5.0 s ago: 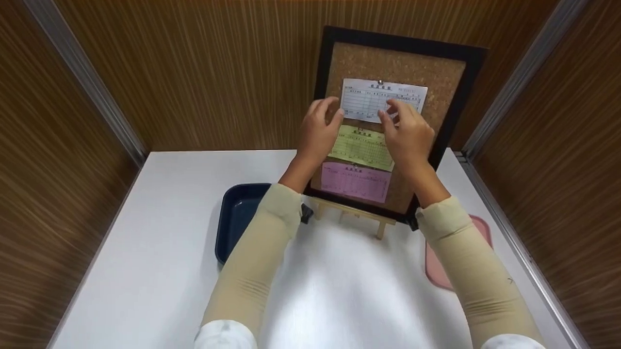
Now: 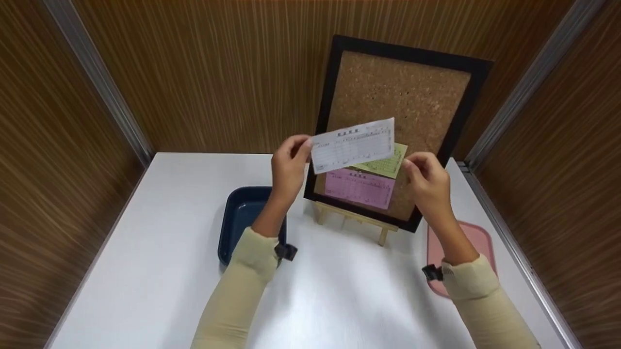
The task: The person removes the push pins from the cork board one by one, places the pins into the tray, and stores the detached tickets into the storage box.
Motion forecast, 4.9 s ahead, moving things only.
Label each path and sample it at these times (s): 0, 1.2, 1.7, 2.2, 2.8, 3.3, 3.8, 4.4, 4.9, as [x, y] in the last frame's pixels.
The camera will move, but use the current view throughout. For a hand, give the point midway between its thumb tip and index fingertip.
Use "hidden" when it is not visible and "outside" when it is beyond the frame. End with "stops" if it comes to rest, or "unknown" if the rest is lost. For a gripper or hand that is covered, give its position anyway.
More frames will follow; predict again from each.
white paper ticket: [353, 145] [271, 207] [253, 215] [254, 225] [261, 237] stops
small metal push pin: [405, 161] hidden hidden hidden hidden hidden [452, 258] hidden hidden
left hand: [316, 139] [245, 212] [227, 221] [233, 226] [242, 227] [251, 216] [265, 196] [299, 174] [318, 158]
right hand: [411, 159] [451, 225] [458, 242] [455, 251] [457, 254] [452, 238] [452, 213] [427, 185] [402, 174]

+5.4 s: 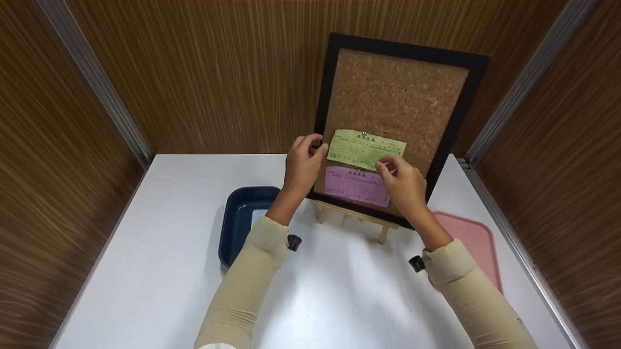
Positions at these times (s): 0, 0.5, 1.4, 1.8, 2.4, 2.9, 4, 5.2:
yellow-green paper ticket: [367, 151] [367, 151] [360, 151] [360, 151] [359, 151] [359, 153] [346, 171] [259, 205]
small metal push pin: [364, 134] [364, 134] [363, 134] [363, 134] [362, 135] [361, 139] [371, 172] hidden
left hand: [330, 140] [338, 134] [344, 130] [343, 130] [343, 129] [342, 131] [320, 151] [231, 198]
right hand: [383, 160] [370, 143] [368, 132] [368, 132] [367, 134] [367, 139] [376, 170] [447, 229]

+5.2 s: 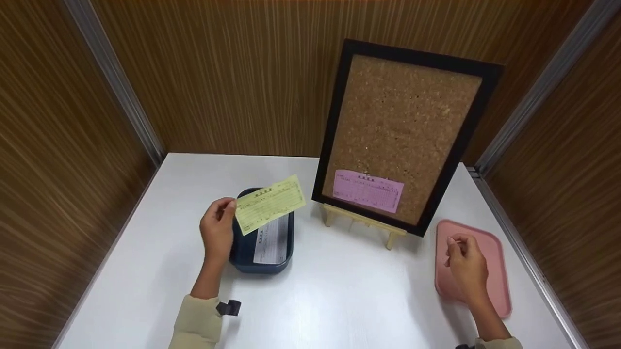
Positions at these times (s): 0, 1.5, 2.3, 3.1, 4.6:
yellow-green paper ticket: [270, 205] [264, 223] [270, 233] stops
left hand: [241, 198] [248, 219] [259, 219] [300, 197] [340, 170]
right hand: [455, 237] [470, 254] [465, 246] [435, 213] [383, 184]

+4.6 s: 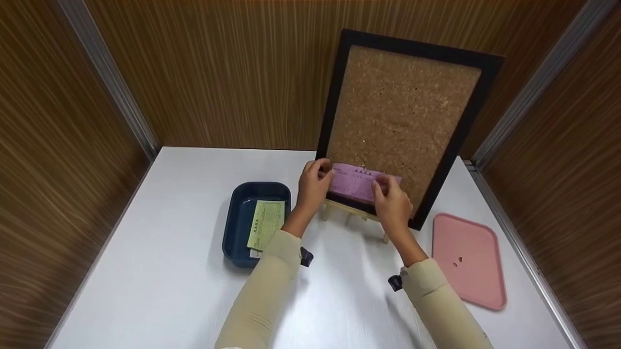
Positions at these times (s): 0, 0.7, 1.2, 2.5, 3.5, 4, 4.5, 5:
pink-purple paper ticket: [364, 183] [363, 183] [361, 183] [359, 185] [357, 181] [334, 180] [301, 188] [270, 203]
small metal push pin: [364, 167] [364, 167] [364, 169] [360, 175] [370, 188] [383, 199] [414, 222] [443, 241]
left hand: [337, 164] [338, 162] [342, 162] [339, 164] [330, 167] [307, 175] [273, 189] [244, 205]
right hand: [380, 178] [371, 173] [370, 169] [367, 175] [375, 187] [389, 200] [419, 221] [449, 239]

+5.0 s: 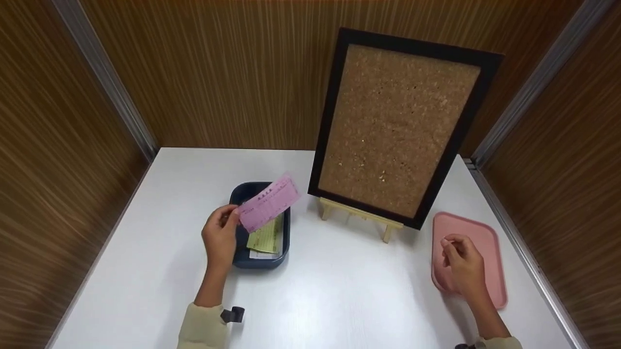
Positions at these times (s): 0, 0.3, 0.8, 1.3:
pink-purple paper ticket: [269, 204] [257, 209] [261, 223] [257, 221]
small metal push pin: [443, 240] [449, 244] [454, 250] [454, 252]
left hand: [243, 206] [234, 212] [243, 219] [237, 221]
right hand: [449, 238] [454, 242] [459, 246] [460, 248]

